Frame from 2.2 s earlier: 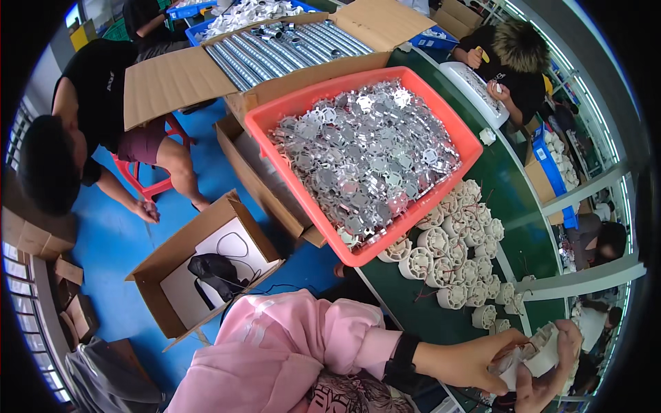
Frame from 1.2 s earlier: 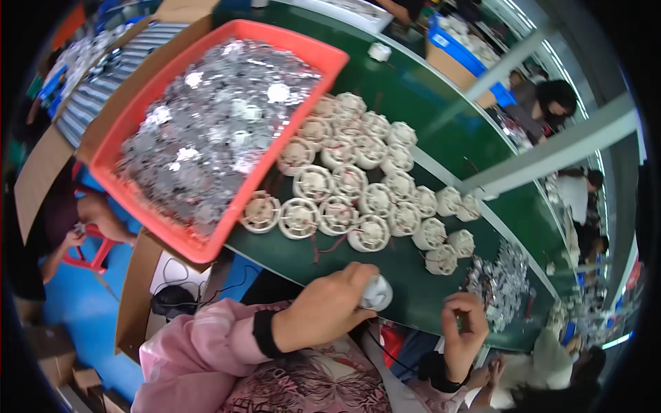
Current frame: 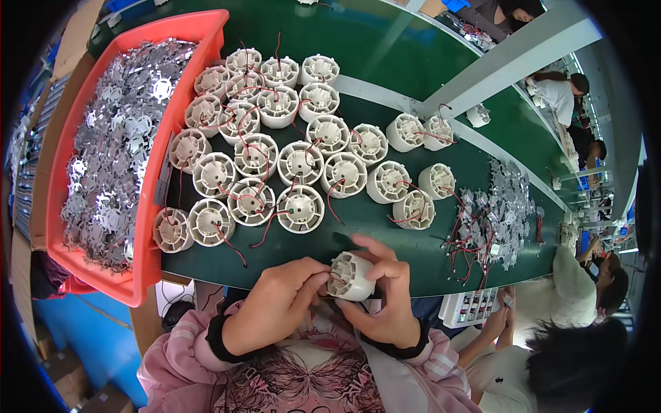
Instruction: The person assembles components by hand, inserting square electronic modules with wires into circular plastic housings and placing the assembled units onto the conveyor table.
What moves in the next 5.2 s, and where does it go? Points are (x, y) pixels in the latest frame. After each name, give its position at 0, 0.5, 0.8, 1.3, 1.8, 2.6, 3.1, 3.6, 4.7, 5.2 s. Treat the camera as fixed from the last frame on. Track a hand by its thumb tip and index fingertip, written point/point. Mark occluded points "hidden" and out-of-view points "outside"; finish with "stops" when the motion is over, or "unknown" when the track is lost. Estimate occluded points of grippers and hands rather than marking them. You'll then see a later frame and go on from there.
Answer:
white round plastic housing: (352, 277) (348, 278) (345, 278) (339, 250) stops
square module with wires: hidden hidden hidden hidden (464, 201) (516, 219) (454, 236) (409, 307) (357, 319) (357, 268)
left hand: (323, 282)/(328, 275) (320, 278)/(326, 272) (318, 277)/(313, 274) (308, 281)/(313, 265) (315, 289)/(327, 264) (330, 314)/(353, 295) (374, 300)/(400, 256) (361, 310)/(403, 291) (341, 339)/(332, 333) (320, 295)/(325, 261)
right hand: (337, 298)/(367, 250) (321, 300)/(345, 253) (325, 292)/(337, 247) (465, 236)/(469, 219) (465, 213)/(467, 190) (501, 232)/(520, 213) (468, 239)/(475, 222) (431, 302)/(448, 264) (359, 337)/(357, 304) (353, 292)/(352, 255)

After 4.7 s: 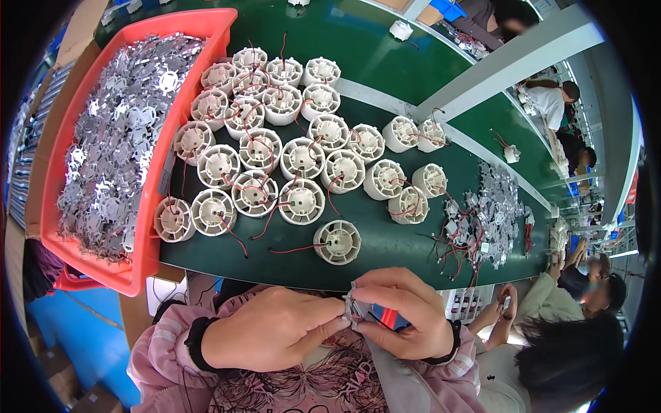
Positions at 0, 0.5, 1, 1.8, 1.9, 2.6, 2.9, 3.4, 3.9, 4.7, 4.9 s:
white round plastic housing: (337, 242) (335, 241) (341, 259) (345, 261) (343, 262) (334, 265) (336, 261) (346, 262) (345, 264) (349, 273) (359, 293)
square module with wires: (356, 309) (357, 261) (353, 267) (355, 267) (353, 269) (334, 267) (332, 263) (349, 264) (348, 267) (361, 273) (373, 289)
left hand: (341, 328)/(332, 323) (319, 286)/(325, 252) (334, 287)/(330, 232) (338, 290)/(338, 235) (338, 292)/(338, 236) (320, 278)/(325, 243) (326, 285)/(327, 236) (336, 288)/(334, 235) (337, 288)/(333, 236) (333, 288)/(338, 252) (326, 285)/(322, 279)
right hand: (358, 327)/(357, 293) (351, 284)/(351, 246) (349, 286)/(343, 250) (359, 274)/(351, 253) (358, 273)/(350, 253) (337, 265)/(334, 244) (338, 260)/(335, 239) (352, 261)/(341, 241) (349, 262)/(339, 237) (334, 294)/(341, 238) (340, 321)/(348, 253)

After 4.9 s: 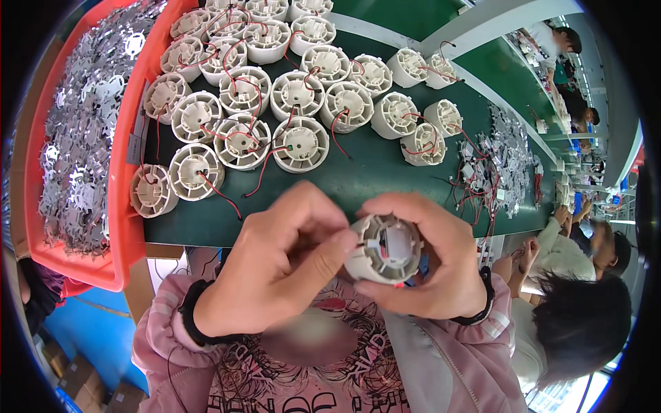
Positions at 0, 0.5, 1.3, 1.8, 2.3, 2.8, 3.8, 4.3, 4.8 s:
white round plastic housing: (382, 250) (451, 237) (490, 58) stops
white round plastic housing: outside outside outside outside outside (369, 18) (360, 191) (384, 188) (385, 180)
white round plastic housing: outside outside outside outside outside hidden (384, 153) stops
square module with wires: (398, 244) (495, 252) (401, 14) (401, 14) (401, 14) (401, 14) hidden hidden hidden
square module with wires: hidden hidden hidden hidden hidden hidden hidden (463, 156) (552, 223)
left hand: (343, 243)/(338, 236) (344, 238)/(342, 222) (322, 223)/(328, 212) (320, 225)/(325, 216) (327, 222)/(331, 216) (316, 281)/(333, 261) (351, 231)/(361, 193) (351, 245)/(388, 218) (367, 277)/(402, 256)
right hand: (361, 285)/(368, 201) (455, 270)/(489, 192) outside outside outside unknown

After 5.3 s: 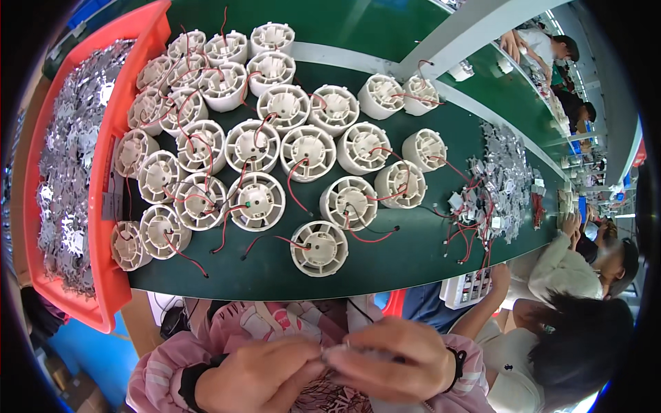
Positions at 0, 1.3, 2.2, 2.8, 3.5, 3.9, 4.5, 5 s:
white round plastic housing: (319, 248) (319, 248) (323, 286) (332, 289) (338, 288) (340, 292) (338, 282) (354, 327)
square module with wires: (346, 356) (335, 304) (341, 292) (350, 296) (355, 293) (340, 302) (347, 288) (370, 318)
left hand: (314, 375)/(319, 361) (272, 287)/(285, 258) (317, 319)/(317, 257) (321, 320)/(323, 260) (322, 318)/(325, 260) (313, 320)/(324, 260) (315, 308)/(313, 256) (289, 337)/(290, 328)
right hand: (342, 377)/(337, 348) (335, 319)/(322, 283) (339, 313)/(326, 275) (341, 319)/(328, 282) (355, 307)/(340, 274) (333, 297)/(321, 254) (338, 293)/(327, 244) (335, 371)/(324, 294)

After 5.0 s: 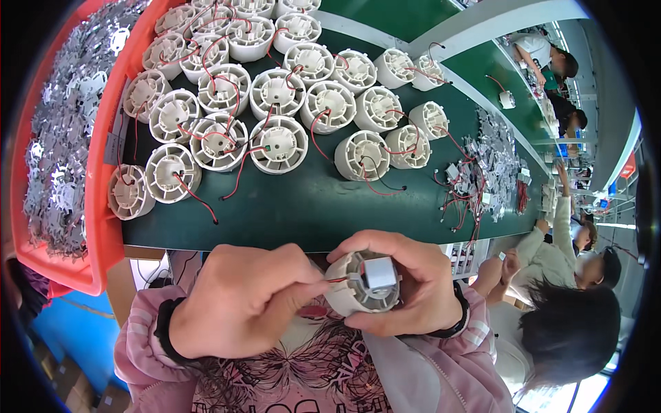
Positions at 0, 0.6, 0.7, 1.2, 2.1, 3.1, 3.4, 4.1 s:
white round plastic housing: (362, 283) outside outside (515, 76) stops
white round plastic housing: hidden outside outside outside outside hidden (278, 370) (285, 217)
white round plastic housing: hidden hidden hidden hidden hidden hidden (362, 412) (387, 199)
square module with wires: (379, 273) outside outside (518, 74) stops
left hand: (305, 288)/(308, 278) (312, 237)/(312, 230) (311, 234)/(311, 232) (309, 250)/(295, 254) (277, 199)/(268, 208) (313, 241)/(299, 246) (324, 329)/(318, 288) (287, 243)/(294, 188)
right hand: (350, 325)/(344, 241) outside (382, 2)/outside outside outside unknown

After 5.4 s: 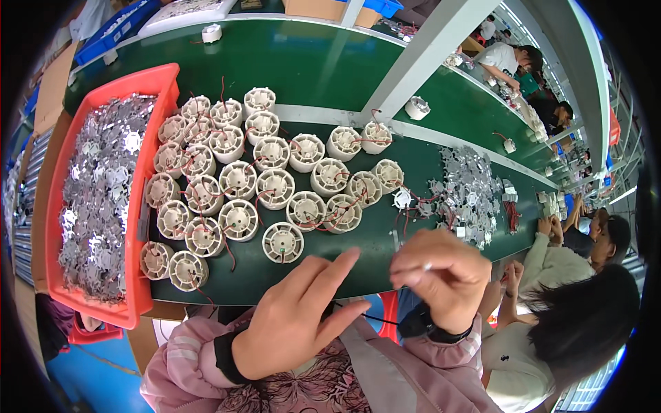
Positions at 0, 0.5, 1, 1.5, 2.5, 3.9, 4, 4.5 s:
white round plastic housing: (282, 243) (282, 243) (282, 243) (282, 243) (282, 243) (289, 267) (281, 268) (290, 277)
square module with wires: (426, 268) (308, 288) (306, 291) (319, 299) (325, 300) (318, 273) (321, 276) (315, 281)
left hand: (354, 300)/(355, 250) (277, 266)/(308, 254) (278, 271)/(312, 258) (299, 276)/(328, 266) (299, 284)/(326, 266) (271, 320)/(271, 269) (295, 321)/(293, 261) (308, 307)/(297, 255)
right hand: (403, 269)/(405, 258) (309, 309)/(315, 268) (313, 313)/(311, 285) (330, 309)/(328, 296) (319, 320)/(330, 281) (328, 292)/(304, 261) (327, 294)/(303, 263) (325, 299)/(302, 269)

